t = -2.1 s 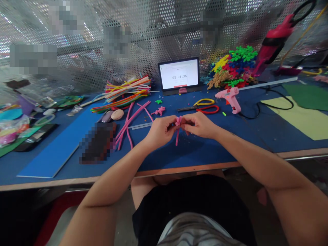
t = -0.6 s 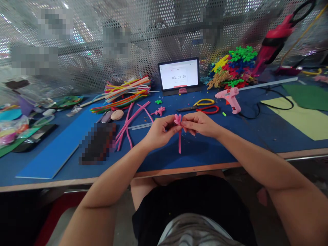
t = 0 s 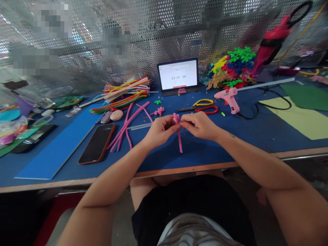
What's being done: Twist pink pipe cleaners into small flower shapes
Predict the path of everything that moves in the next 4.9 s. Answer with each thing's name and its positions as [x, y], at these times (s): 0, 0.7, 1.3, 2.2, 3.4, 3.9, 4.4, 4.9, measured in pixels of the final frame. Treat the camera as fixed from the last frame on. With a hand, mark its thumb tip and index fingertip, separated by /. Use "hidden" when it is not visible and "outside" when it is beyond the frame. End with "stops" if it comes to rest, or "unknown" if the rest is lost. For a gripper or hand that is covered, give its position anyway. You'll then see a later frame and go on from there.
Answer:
pink pipe cleaner flower: [177, 122] [182, 130] [181, 126] [174, 116] [176, 116] [172, 119] [174, 120] [176, 122]
left hand: [185, 129]/[178, 129] [190, 135]/[186, 138] [190, 134]/[182, 135] [178, 119]/[173, 121] [174, 112]/[175, 119] [180, 119]/[175, 123] [182, 121]/[177, 121] [183, 123]/[180, 124]
right hand: [180, 123]/[186, 129] [179, 125]/[186, 130] [179, 123]/[189, 129] [176, 125]/[175, 127] [183, 122]/[184, 123] [179, 122]/[182, 125] [179, 119]/[180, 120] [183, 126]/[183, 129]

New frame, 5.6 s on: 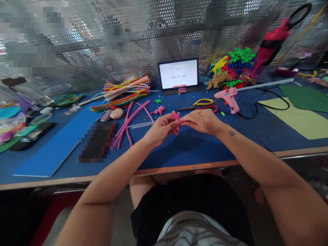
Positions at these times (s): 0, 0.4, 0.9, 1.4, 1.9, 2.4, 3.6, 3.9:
left hand: [184, 122]/[179, 123] [182, 120]/[180, 123] [182, 125]/[180, 127] [183, 123]/[179, 127] [181, 121]/[177, 125] [183, 124]/[179, 128] [182, 132]/[179, 133] [185, 123]/[181, 126]
right hand: [182, 124]/[180, 124] [183, 123]/[180, 124] [187, 124]/[181, 125] [183, 124]/[184, 129] [179, 122]/[181, 123] [183, 125]/[186, 132] [181, 123]/[186, 126] [180, 119]/[183, 128]

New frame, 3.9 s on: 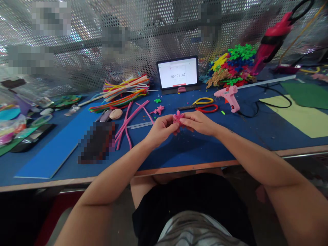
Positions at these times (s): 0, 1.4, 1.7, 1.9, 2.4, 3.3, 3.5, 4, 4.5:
pink pipe cleaner flower: [178, 119] [174, 118] [173, 118] [173, 118] [174, 120] [178, 127] [175, 124] stops
left hand: [184, 123]/[180, 126] [178, 118]/[174, 119] [178, 119]/[172, 120] [179, 119]/[174, 120] [180, 121]/[177, 122] [182, 123]/[177, 127] [182, 126]/[178, 126] [178, 117]/[179, 127] [179, 126]/[178, 125]
right hand: [179, 119]/[182, 128] [181, 126]/[178, 121] [181, 123]/[179, 121] [179, 121]/[179, 121] [179, 118]/[180, 125] [181, 124]/[180, 124] [180, 123]/[184, 129] [181, 124]/[181, 127] [180, 123]/[184, 130]

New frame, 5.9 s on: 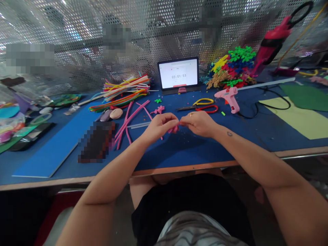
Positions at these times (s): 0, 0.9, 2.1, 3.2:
pink pipe cleaner flower: [174, 128] [174, 123] [172, 124] [177, 119]
left hand: [179, 122]/[179, 127] [180, 122]/[179, 126] [176, 114]/[177, 124] [182, 122]/[176, 115]

